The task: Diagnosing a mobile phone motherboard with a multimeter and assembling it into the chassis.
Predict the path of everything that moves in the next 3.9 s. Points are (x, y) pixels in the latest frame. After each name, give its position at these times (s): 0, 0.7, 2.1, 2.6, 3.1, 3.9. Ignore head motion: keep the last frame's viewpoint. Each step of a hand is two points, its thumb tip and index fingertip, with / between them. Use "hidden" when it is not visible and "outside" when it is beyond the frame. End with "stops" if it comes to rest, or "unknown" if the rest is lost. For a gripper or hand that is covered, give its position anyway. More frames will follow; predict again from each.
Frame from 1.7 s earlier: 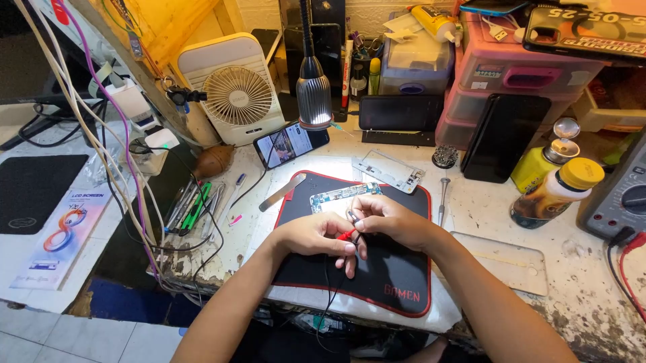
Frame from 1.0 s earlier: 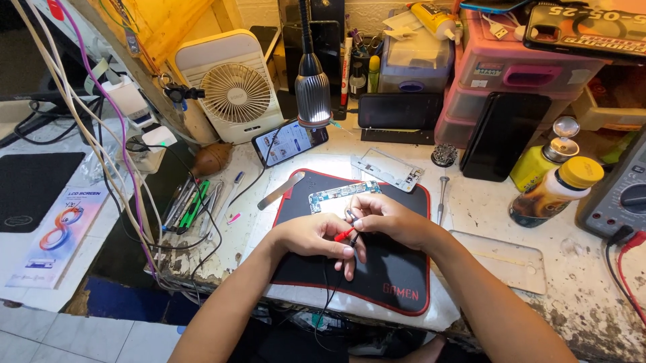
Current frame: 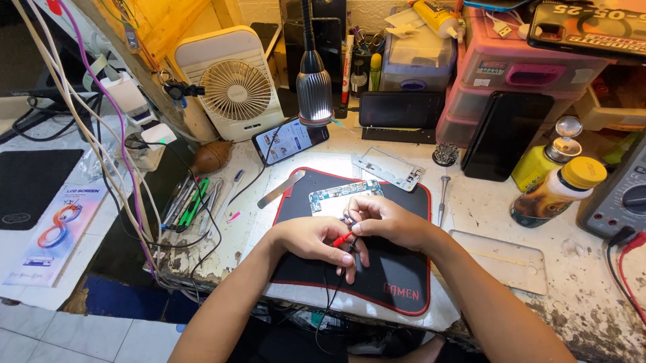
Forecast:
left hand: (353, 260)/(357, 270) (353, 263)/(351, 274) (347, 254)/(359, 258) (345, 250)/(359, 256) (351, 228)/(350, 255) (353, 230)/(346, 254)

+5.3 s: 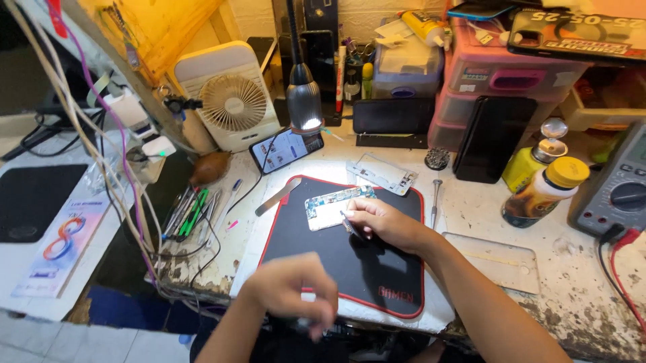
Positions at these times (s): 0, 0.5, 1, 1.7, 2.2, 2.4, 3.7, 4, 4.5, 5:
black phone battery: (353, 227) (353, 225) (360, 204) (395, 179) (363, 173) (369, 175) (366, 173) (365, 174) (358, 184) (380, 212)
left hand: (335, 325)/(331, 331) outside (364, 349)/(371, 349) (379, 196)/(379, 183) (370, 191)/(370, 153) (378, 191)/(378, 156) (368, 183)/(370, 157) (362, 182)/(365, 152) (356, 171)/(362, 170) (380, 210)/(385, 209)
right hand: (346, 217)/(356, 227) (349, 220)/(360, 225) (354, 218)/(356, 210) (381, 185)/(387, 168) (374, 193)/(375, 166) (386, 184)/(380, 177) (383, 176)/(382, 169) (379, 174)/(383, 164) (381, 181)/(381, 193) outside

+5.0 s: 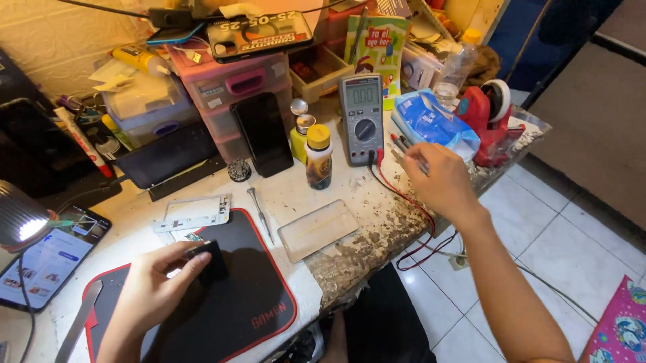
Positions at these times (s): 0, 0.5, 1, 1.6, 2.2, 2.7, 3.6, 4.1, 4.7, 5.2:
black phone battery: (205, 257) (221, 267) (199, 263) (193, 255) (243, 263) (207, 264) (211, 257) (218, 263) (214, 263) (212, 264)
grey multimeter probe with red lead: (406, 151) (395, 153) (404, 192) (241, 175) (264, 148) (241, 185) (238, 198) (228, 208) (210, 218) (206, 220)
grey multimeter probe with black lead: (414, 149) (399, 152) (395, 201) (234, 197) (263, 152) (242, 176) (235, 196) (225, 211) (214, 178) (206, 190)
left hand: (203, 257)/(209, 250) (228, 267)/(243, 256) (209, 261)/(219, 246) (197, 243)/(199, 234) (231, 262)/(229, 252) (229, 258)/(210, 253) (217, 242)/(217, 239) (209, 239)/(219, 236) (199, 241)/(214, 239) (198, 241)/(214, 236)
right hand: (407, 162)/(404, 163) (396, 163)/(409, 166) (380, 194)/(363, 179) (203, 214)/(174, 187) (238, 160)/(220, 166) (210, 199)/(203, 205) (205, 216)/(199, 224) (197, 222)/(198, 230) (198, 210)/(207, 234) (196, 219)/(207, 239)

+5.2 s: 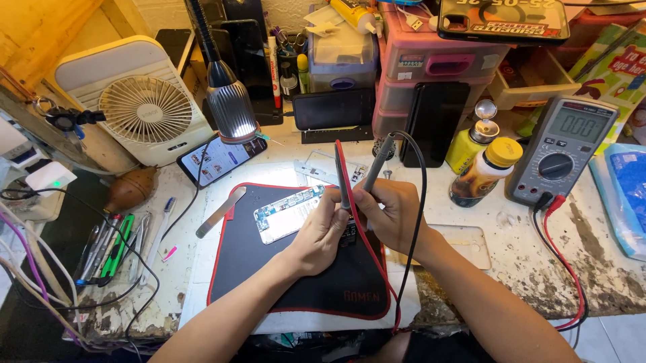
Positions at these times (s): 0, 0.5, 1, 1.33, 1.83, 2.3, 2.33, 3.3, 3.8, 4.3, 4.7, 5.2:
black phone battery: (348, 232) (354, 226) (355, 226) (349, 236) (335, 238) (337, 229) (335, 229) hidden hidden hidden (282, 207) (303, 212)
grey multimeter probe with red lead: (342, 184) (338, 182) (337, 180) (343, 188) (513, 258) hidden hidden hidden hidden hidden (579, 219) (579, 219)
grey multimeter probe with black lead: (378, 163) (374, 168) (372, 166) (395, 186) (521, 256) hidden hidden hidden hidden hidden (586, 215) (586, 215)
left hand: (348, 206)/(359, 207) (354, 209)/(358, 212) (351, 206)/(355, 211) (349, 211)/(359, 211) (339, 212)/(345, 193) (345, 229)/(349, 197) (343, 228)/(348, 197) (248, 181)/(257, 169) (249, 176)/(256, 156) (235, 164)/(248, 145) (261, 165)/(274, 150) (259, 156)/(279, 159)
right hand: (356, 185)/(351, 206) (357, 188)/(351, 210) (357, 189)/(351, 211) (360, 194)/(347, 191) (491, 244)/(480, 210) unknown

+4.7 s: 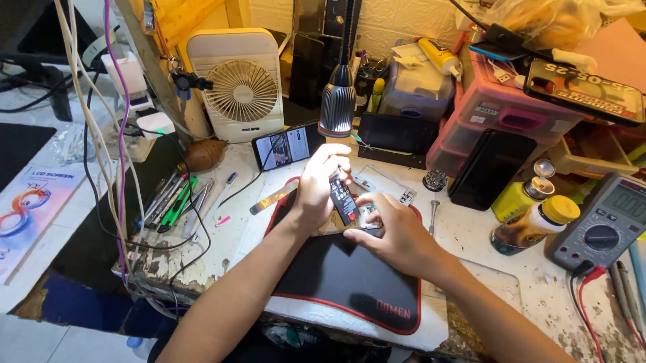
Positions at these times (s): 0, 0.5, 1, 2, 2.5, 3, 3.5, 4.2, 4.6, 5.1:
black phone battery: (344, 202) (356, 213) (337, 220) (338, 214) (333, 216) (348, 213) (361, 216) (378, 204) (382, 206) (384, 206)
opened phone with exposed motherboard: (335, 222) (335, 222) (331, 217) (337, 215) (335, 215) (350, 211) (365, 213) (384, 198) (385, 203) (388, 202)
left hand: (334, 160)/(350, 150) (333, 152)/(347, 160) (326, 179)/(326, 189) (328, 190)/(331, 193) (330, 192)/(334, 194) (339, 240)/(339, 194) (342, 244)/(347, 199) (377, 228)/(376, 184) (386, 208)/(386, 190) (388, 210)/(391, 185)
right hand: (351, 235)/(358, 204) (367, 231)/(364, 216) (352, 232)/(344, 215) (352, 225)/(340, 214) (354, 231)/(327, 211) (373, 214)/(356, 196) (389, 218)/(385, 197) (397, 190)/(389, 176) (403, 184)/(393, 181) (404, 187)/(395, 183)

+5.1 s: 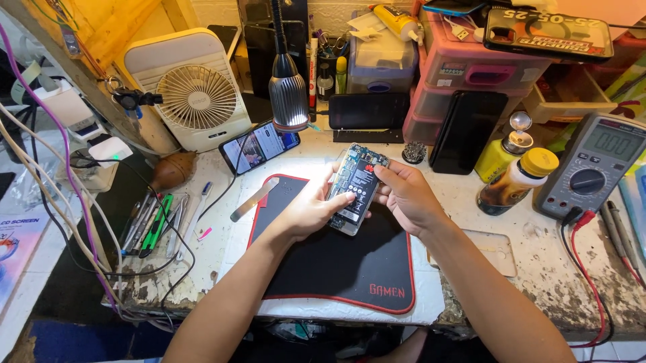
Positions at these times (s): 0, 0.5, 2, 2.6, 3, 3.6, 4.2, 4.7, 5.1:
black phone battery: (356, 192) (353, 196) (350, 205) (340, 205) (341, 202) (338, 184) (346, 213) hidden hidden
opened phone with exposed motherboard: (356, 189) (353, 191) (350, 198) (341, 201) (342, 199) (333, 178) (342, 213) (359, 182) (362, 183)
left hand: (359, 195)/(360, 169) (362, 201)/(363, 175) (361, 193)/(364, 186) (344, 186)/(350, 183) (347, 183)/(351, 178) (337, 170)/(339, 158) (339, 192)/(357, 176) (349, 182)/(345, 183) (352, 188)/(347, 187)
right hand: (374, 168)/(365, 165) (366, 181)/(361, 164) (362, 184)/(354, 170) (366, 185)/(352, 169) (366, 184)/(355, 175) (342, 192)/(340, 182) (356, 215)/(333, 181) (358, 194)/(349, 176) (353, 189)/(352, 177)

